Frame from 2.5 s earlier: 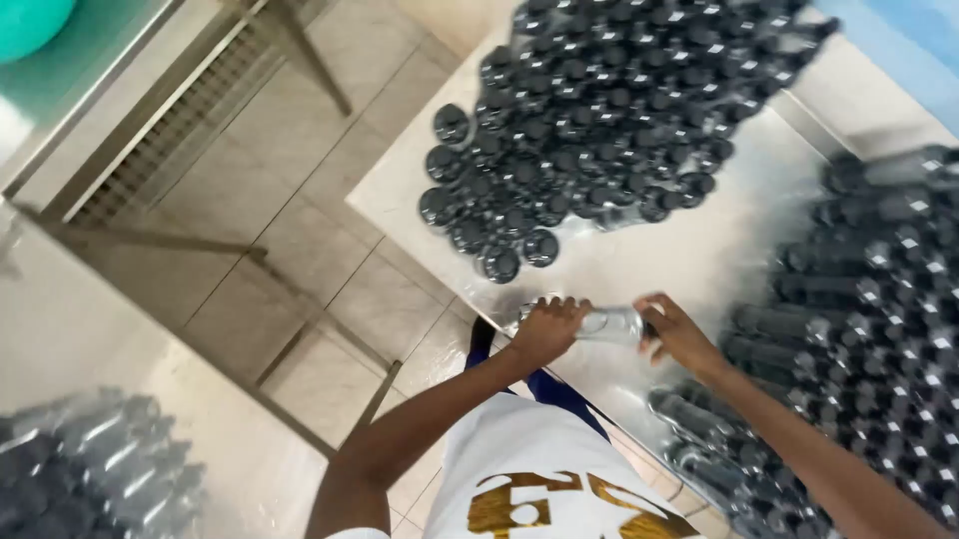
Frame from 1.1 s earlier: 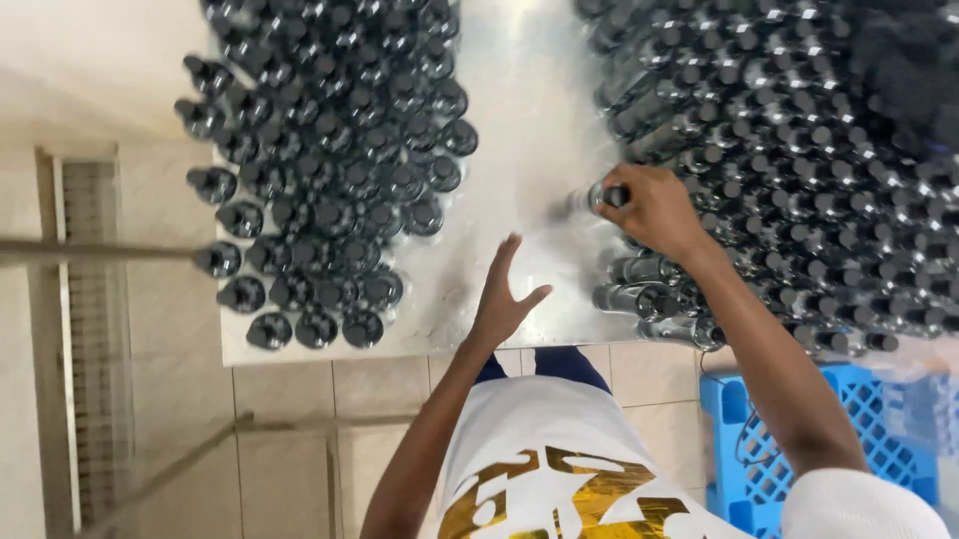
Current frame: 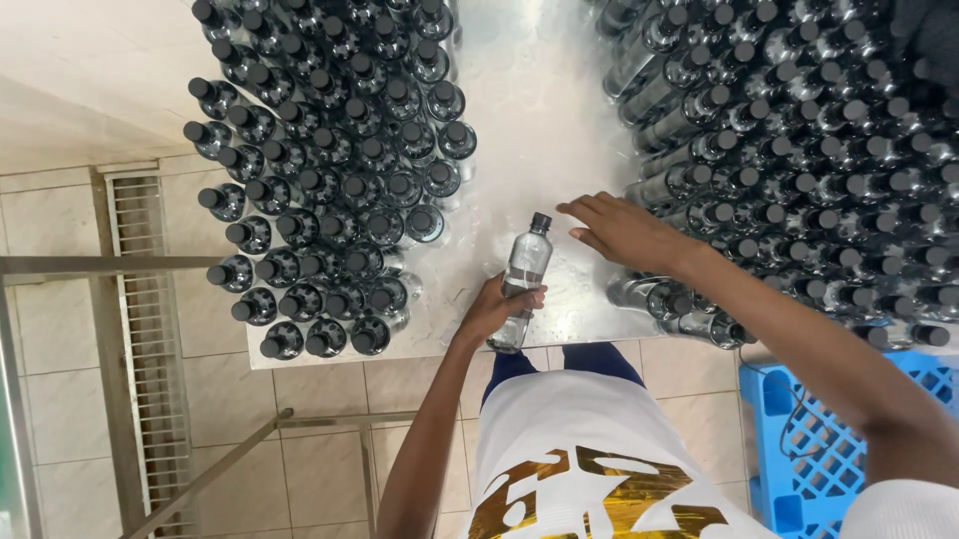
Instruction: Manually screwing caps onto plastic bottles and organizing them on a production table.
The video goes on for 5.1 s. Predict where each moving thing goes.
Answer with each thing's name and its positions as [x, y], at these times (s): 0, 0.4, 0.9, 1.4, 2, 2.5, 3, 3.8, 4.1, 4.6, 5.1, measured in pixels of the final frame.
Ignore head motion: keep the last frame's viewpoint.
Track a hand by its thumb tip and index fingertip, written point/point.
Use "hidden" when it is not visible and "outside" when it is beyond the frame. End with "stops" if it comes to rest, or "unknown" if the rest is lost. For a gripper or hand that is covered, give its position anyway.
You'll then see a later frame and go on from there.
clear plastic bottle with black cap: [521, 281] [531, 309] [536, 306] [535, 298] [519, 343] [509, 379] [494, 305] hidden hidden hidden hidden
clear plastic bottle with black cap: hidden hidden hidden hidden hidden hidden hidden [634, 289] [646, 296] [552, 299] [507, 288]
left hand: [540, 297]/[537, 282] [546, 344]/[550, 314] [547, 338]/[541, 291] [538, 330]/[532, 292] [530, 379]/[534, 349] [512, 412]/[531, 406] [497, 305]/[487, 279] [486, 293]/[465, 274] [572, 315]/[553, 273] [568, 330]/[555, 306] [526, 300]/[521, 291]
right hand: [570, 232]/[563, 215] [575, 262]/[566, 237] [581, 270]/[602, 265] [585, 291]/[582, 252] [571, 297]/[577, 293] [553, 313]/[584, 316] [514, 259]/[528, 268] [645, 245]/[681, 202] [656, 321]/[680, 300] [620, 258]/[615, 235] [576, 272]/[568, 258]

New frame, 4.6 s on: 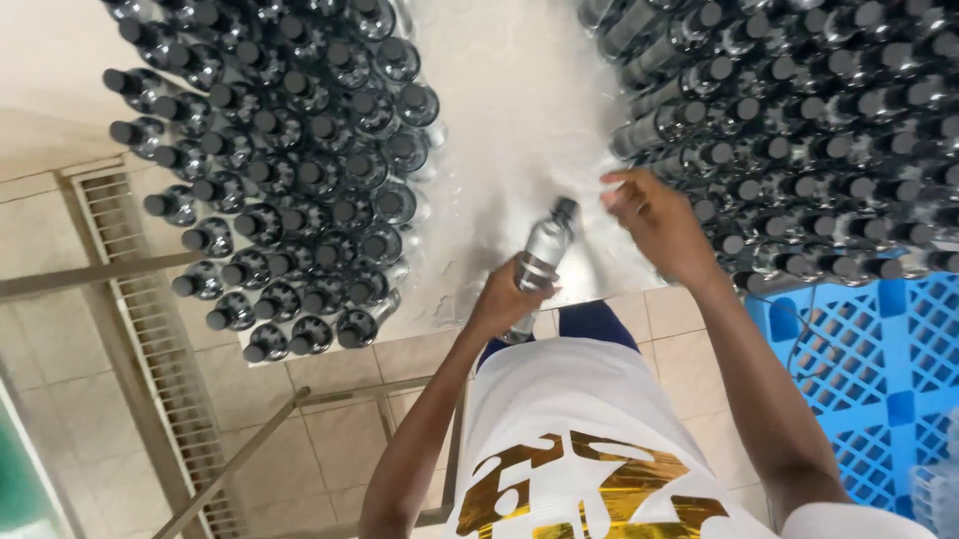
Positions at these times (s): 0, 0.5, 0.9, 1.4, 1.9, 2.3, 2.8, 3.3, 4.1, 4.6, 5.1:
clear plastic bottle with black cap: [539, 266] [492, 258] [515, 297] [524, 290] [518, 292] [495, 397] [506, 299] [455, 202] [432, 178] stops
clear plastic bottle with black cap: hidden hidden hidden hidden hidden hidden hidden hidden [631, 140] [505, 244] [502, 263]
left hand: [559, 298]/[543, 273] [513, 270]/[507, 259] [523, 328]/[525, 302] [531, 322]/[523, 285] [526, 326]/[518, 289] [490, 427]/[504, 427] [502, 305]/[502, 292] [483, 217]/[460, 205] [523, 227]/[500, 201] [526, 258]/[501, 242] [521, 271]/[510, 266]
right hand: [606, 218]/[599, 193] [560, 238]/[552, 223] [568, 248]/[555, 230] [577, 239]/[593, 262] [562, 248]/[571, 245] [566, 389]/[563, 342] [554, 255]/[569, 275] [440, 207]/[456, 183] [629, 147]/[649, 132] [564, 181]/[565, 172] [557, 226]/[557, 213]

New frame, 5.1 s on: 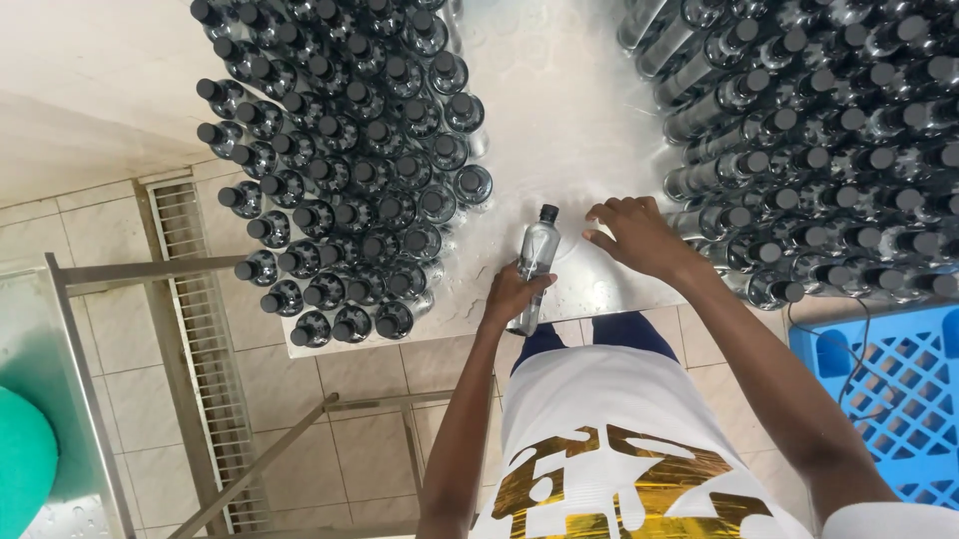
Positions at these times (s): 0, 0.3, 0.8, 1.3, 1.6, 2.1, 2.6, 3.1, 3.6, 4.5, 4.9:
clear plastic bottle with black cap: [533, 269] [539, 272] [550, 292] [495, 367] [510, 359] [533, 280] [510, 243] [458, 233] hidden hidden [474, 220]
clear plastic bottle with black cap: hidden hidden hidden hidden hidden hidden hidden hidden [673, 226] [567, 255] [601, 260]
left hand: [551, 277]/[541, 273] [561, 289]/[554, 276] [557, 318]/[549, 280] [522, 408]/[526, 399] [534, 386]/[551, 388] [535, 274]/[542, 268] [530, 262]/[516, 232] [481, 261]/[473, 245] [569, 259]/[549, 230] [612, 258]/[595, 258] [629, 285]/[606, 262]
right hand: [589, 233]/[589, 221] [587, 226]/[570, 203] [601, 239]/[642, 276] [599, 373]/[581, 338] [591, 318]/[612, 301] [597, 278]/[613, 275] [548, 238]/[551, 226] [496, 242]/[497, 210] [693, 238]/[690, 222] [743, 196]/[739, 181] [681, 190]/[647, 177]

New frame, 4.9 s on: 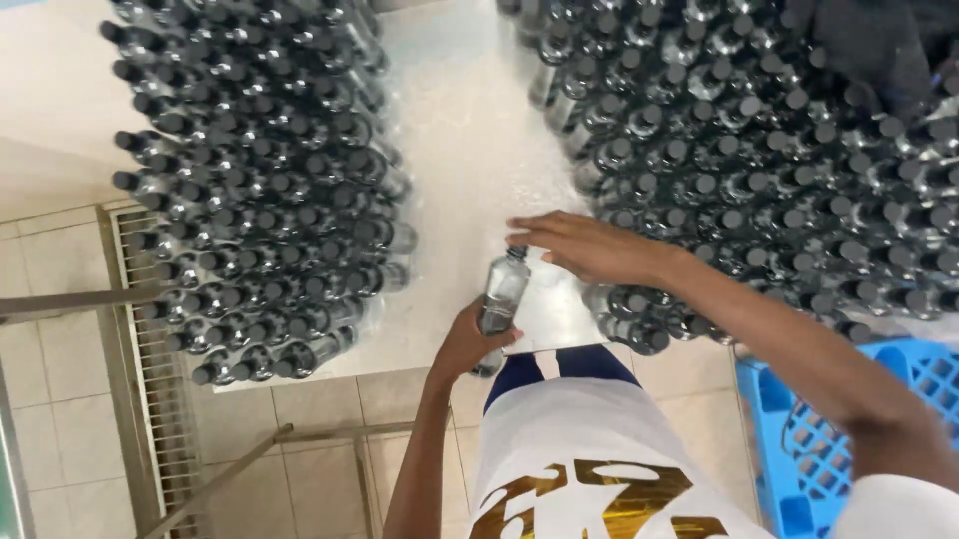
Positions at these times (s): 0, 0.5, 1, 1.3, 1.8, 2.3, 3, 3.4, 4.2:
clear plastic bottle with black cap: [501, 307] [480, 348] [503, 322] [511, 354] [465, 398] [482, 345] [378, 323] [348, 315] [348, 315]
left hand: [523, 333]/[509, 308] [503, 372]/[499, 339] [516, 352]/[507, 318] [520, 381]/[518, 346] [496, 426]/[511, 406] [491, 373]/[486, 345] [419, 312]/[392, 309] [399, 318]/[390, 304] [509, 308]/[440, 257]
right hand: [543, 252]/[514, 239] [529, 296]/[548, 288] [555, 277]/[555, 259] [570, 321]/[589, 309] [552, 365]/[545, 312] [523, 283]/[545, 302] [387, 317]/[384, 294] [406, 243]/[390, 215] [495, 259]/[488, 227]

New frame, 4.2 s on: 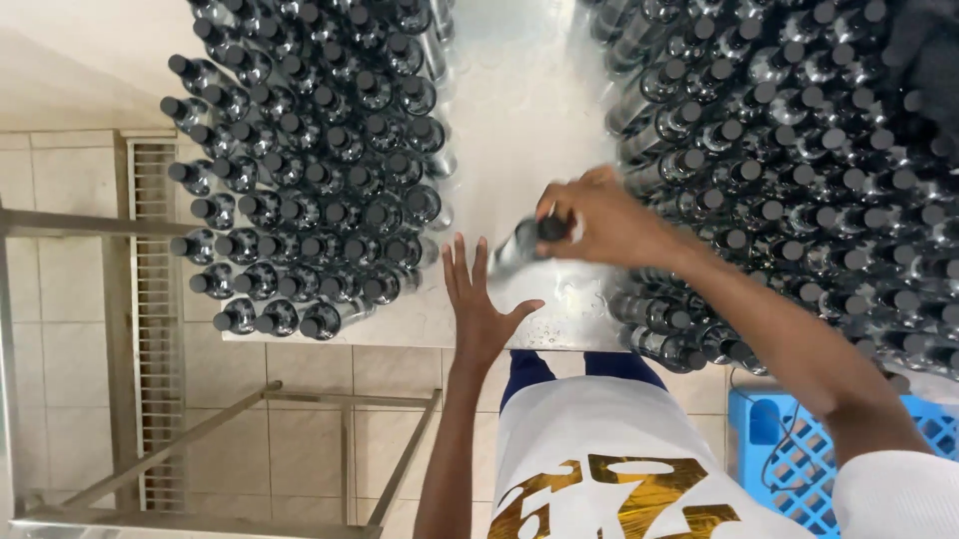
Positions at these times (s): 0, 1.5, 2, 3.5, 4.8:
clear plastic bottle with black cap: [524, 244] [453, 422] [427, 494] [375, 307] [354, 307]
left hand: [544, 303]/[483, 239] [510, 432]/[537, 411] [496, 472]/[531, 464] [410, 310]/[403, 298] [507, 320]/[483, 281]
right hand: [545, 251]/[545, 218] [550, 328]/[571, 323] [562, 431]/[567, 378] [416, 299]/[395, 279] [581, 109]/[586, 91]

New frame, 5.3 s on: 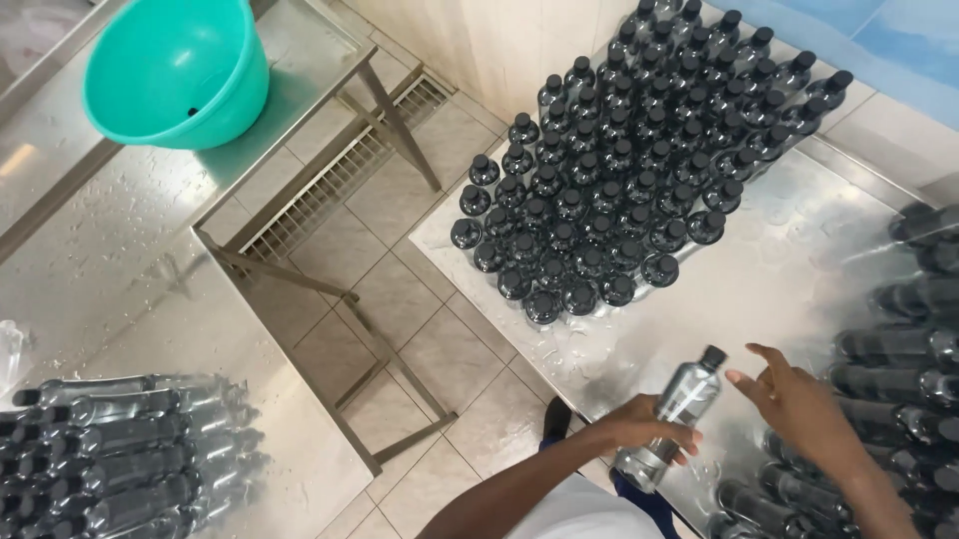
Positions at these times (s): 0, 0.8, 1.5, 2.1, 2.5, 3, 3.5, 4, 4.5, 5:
clear plastic bottle with black cap: [673, 416] [676, 421] [705, 445] [668, 496] [658, 434] [617, 409] [600, 362] [601, 324] stops
clear plastic bottle with black cap: hidden hidden hidden hidden hidden hidden outside outside outside [843, 302]
left hand: [694, 439]/[694, 424] [681, 458]/[680, 438] [674, 475]/[680, 440] [633, 517]/outside [661, 471]/[661, 449] [633, 412]/[644, 410] [617, 379]/[588, 347] [586, 361]/[573, 345] [560, 416]/[565, 398] [719, 431]/[717, 384]
right hand: [733, 383]/[741, 351] [767, 427]/[745, 386] [783, 434]/[774, 458] [759, 531]/[784, 515] [740, 399]/[745, 430] [653, 460]/[664, 486] [610, 370]/[622, 353] [720, 334]/[721, 322] outside [847, 325]/[864, 309]

